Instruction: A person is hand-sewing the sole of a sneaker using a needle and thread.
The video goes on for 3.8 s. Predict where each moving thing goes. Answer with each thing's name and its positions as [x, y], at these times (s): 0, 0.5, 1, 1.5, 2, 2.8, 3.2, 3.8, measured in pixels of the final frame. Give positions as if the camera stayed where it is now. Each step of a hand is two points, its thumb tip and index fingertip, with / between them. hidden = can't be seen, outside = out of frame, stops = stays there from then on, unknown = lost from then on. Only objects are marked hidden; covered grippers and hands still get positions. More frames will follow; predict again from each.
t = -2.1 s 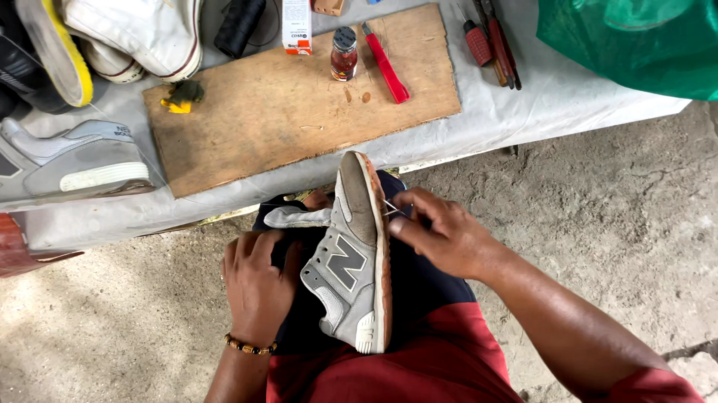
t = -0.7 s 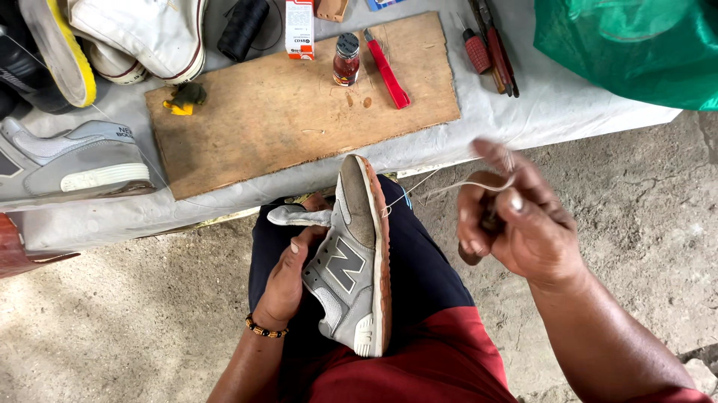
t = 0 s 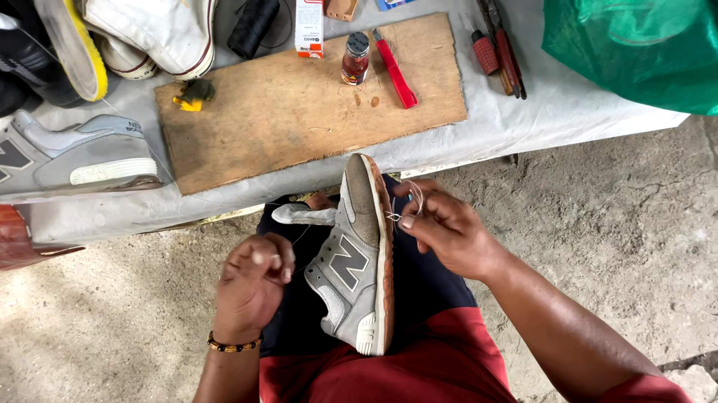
wooden-handled stitching awl: [420, 229] hidden hidden hidden [432, 231] [441, 234] stops
white sewing thread: [396, 215] [398, 211] [397, 211] [396, 213] [403, 202] stops
left hand: [266, 255]/[275, 264] [304, 239]/[327, 231] [299, 239]/[290, 259] [278, 240]/[269, 260] [325, 240]/[335, 241] [342, 252]/[353, 239] [342, 252]/[353, 239] [346, 247]/[357, 235]
right hand: [405, 220]/[411, 234] [407, 220]/[403, 193] [372, 234]/[400, 224] [375, 237]/[407, 234] [437, 194]/[431, 185] [446, 243]/[423, 218] [439, 240]/[414, 220] [441, 237]/[414, 220]

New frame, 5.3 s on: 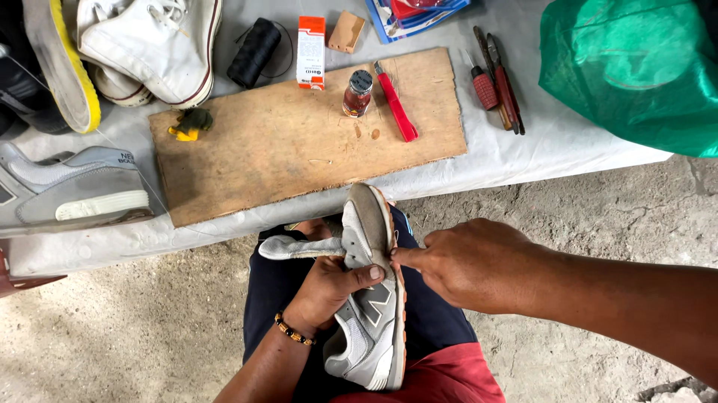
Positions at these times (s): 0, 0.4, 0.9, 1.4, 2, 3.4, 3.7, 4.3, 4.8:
grey New Balance sneaker with brown toe: [368, 287] [361, 293] [360, 292] [360, 292] [362, 290] [354, 321] stops
wooden-handled stitching awl: hidden hidden [428, 255] [442, 252] [444, 258] [457, 271] stops
white sewing thread: hidden hidden [304, 286] [291, 283] hidden [395, 272] stops
left hand: [385, 266]/[386, 261] [367, 272]/[371, 273] [303, 296]/[291, 303] [278, 287]/[267, 278] [362, 297]/[361, 283] [372, 237]/[378, 251] [374, 267]/[376, 217] [333, 264]/[369, 261] [326, 251]/[359, 266]
right hand: [424, 266]/[393, 260] [428, 266]/[394, 255] [430, 261]/[403, 249] [418, 260]/[411, 246] [417, 263]/[401, 241] [387, 353]/[339, 283] [384, 336]/[350, 236] [350, 363]/[343, 266] [337, 382]/[348, 253]

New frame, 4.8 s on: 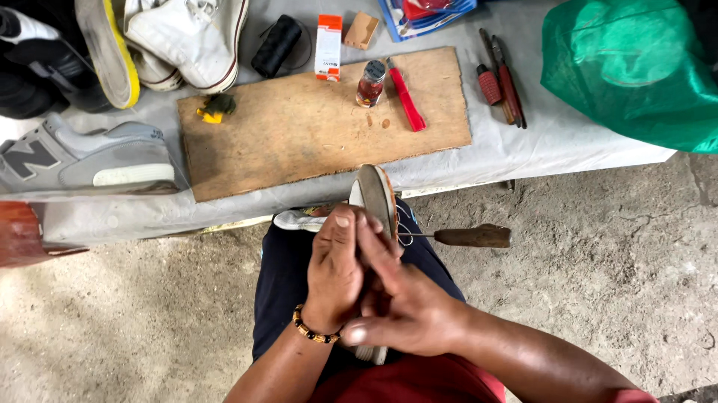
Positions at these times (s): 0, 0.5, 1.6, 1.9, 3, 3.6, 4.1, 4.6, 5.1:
left hand: [344, 212]/[372, 232] [351, 225]/[345, 246] [346, 210]/[375, 237] [378, 231]/[389, 206] [364, 227]/[363, 234] [380, 231]/[389, 213] [352, 213]/[383, 230] [376, 231]/[392, 211] [347, 217]/[373, 231]
right hand: [348, 336]/[362, 220] [361, 299]/[363, 217] [339, 353]/[364, 223] [440, 294]/[364, 213] [380, 323]/[370, 212] [473, 270]/[378, 207] [376, 360]/[371, 217] [412, 332]/[373, 204] [378, 347]/[360, 226]

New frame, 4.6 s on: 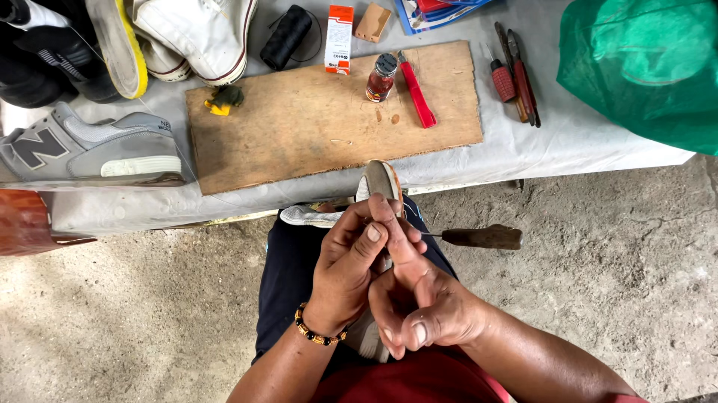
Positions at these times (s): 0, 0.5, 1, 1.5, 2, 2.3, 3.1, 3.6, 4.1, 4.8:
white sewing thread: [411, 232] [411, 232] [411, 232] [411, 232] [411, 232] [411, 232] [411, 232] [411, 231] [412, 230] [311, 244]
left hand: [379, 230]/[396, 210] [350, 216]/[376, 230] [349, 203]/[383, 233] [357, 216]/[384, 227] [366, 223]/[383, 219] [347, 204]/[382, 232] [364, 234]/[363, 248] [362, 227]/[355, 227] [321, 260]/[329, 251] [270, 257]/[277, 242]
right hand: [414, 336]/[377, 202] [379, 348]/[363, 224] [348, 361]/[371, 214] [356, 353]/[374, 213] [367, 344]/[368, 204] [358, 355]/[364, 219] [377, 319]/[368, 215] [445, 280]/[389, 202] [421, 244]/[420, 224] [404, 253]/[380, 207]

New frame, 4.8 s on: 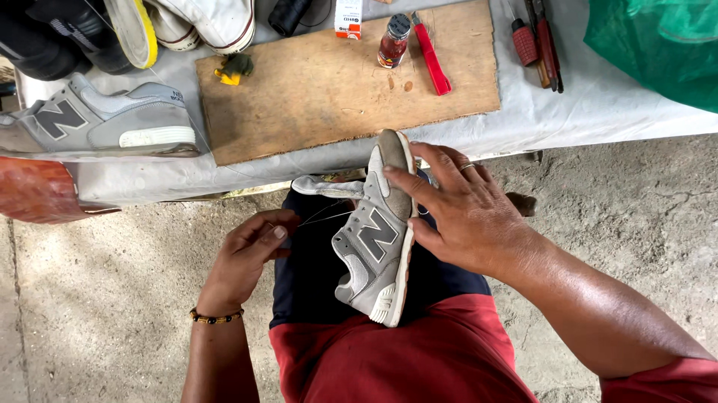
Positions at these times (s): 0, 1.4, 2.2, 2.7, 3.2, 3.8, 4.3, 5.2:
wooden-handled stitching awl: [516, 204] [448, 191] hidden hidden [454, 188] [484, 222] [439, 203] [440, 194]
white sewing thread: [323, 214] hidden hidden hidden [427, 188] [422, 193] stops
left hand: [284, 226]/[291, 211] [367, 210]/[359, 196] [367, 222]/[378, 215] [374, 223]/[385, 215] [378, 225]/[377, 221] [375, 223]/[367, 226] [372, 215]/[361, 228] [304, 204]/[301, 228]
right hand: [416, 222]/[392, 176] [427, 192]/[432, 200] [423, 192]/[425, 203] [420, 197]/[419, 203] [418, 202]/[476, 205] [461, 170]/[448, 190] [401, 217]/[422, 210] [440, 188]/[426, 181]

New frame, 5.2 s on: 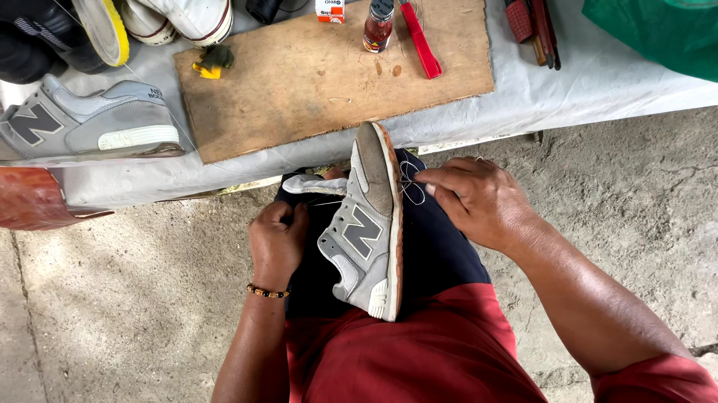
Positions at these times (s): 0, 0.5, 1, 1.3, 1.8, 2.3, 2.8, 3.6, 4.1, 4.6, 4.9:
wooden-handled stitching awl: [432, 188] [440, 195] [478, 220] [487, 203] [433, 198] [450, 200] hidden hidden [439, 194] [431, 180] [444, 201]
white sewing thread: [412, 184] [410, 186] [417, 182] [425, 172] [408, 189] [414, 187] [410, 187] [410, 193] [410, 193] [407, 187] [405, 183]
left hand: [296, 202]/[293, 226] [296, 204]/[293, 226] [304, 205]/[296, 224] [273, 215]/[270, 222] [316, 210]/[316, 206] [322, 201]/[340, 210] [327, 200]/[340, 215] [308, 198]/[292, 216] [314, 198]/[306, 211] [365, 227]/[371, 215] [354, 231]/[363, 215]
right hand: [432, 181]/[418, 174] [435, 193]/[425, 189] [470, 185]/[448, 175] [513, 159]/[527, 91] [421, 192]/[421, 201] [433, 192]/[423, 171] [389, 209]/[417, 192] [390, 212]/[425, 208] [404, 204]/[414, 189] [423, 177]/[405, 166] [446, 208]/[427, 190]

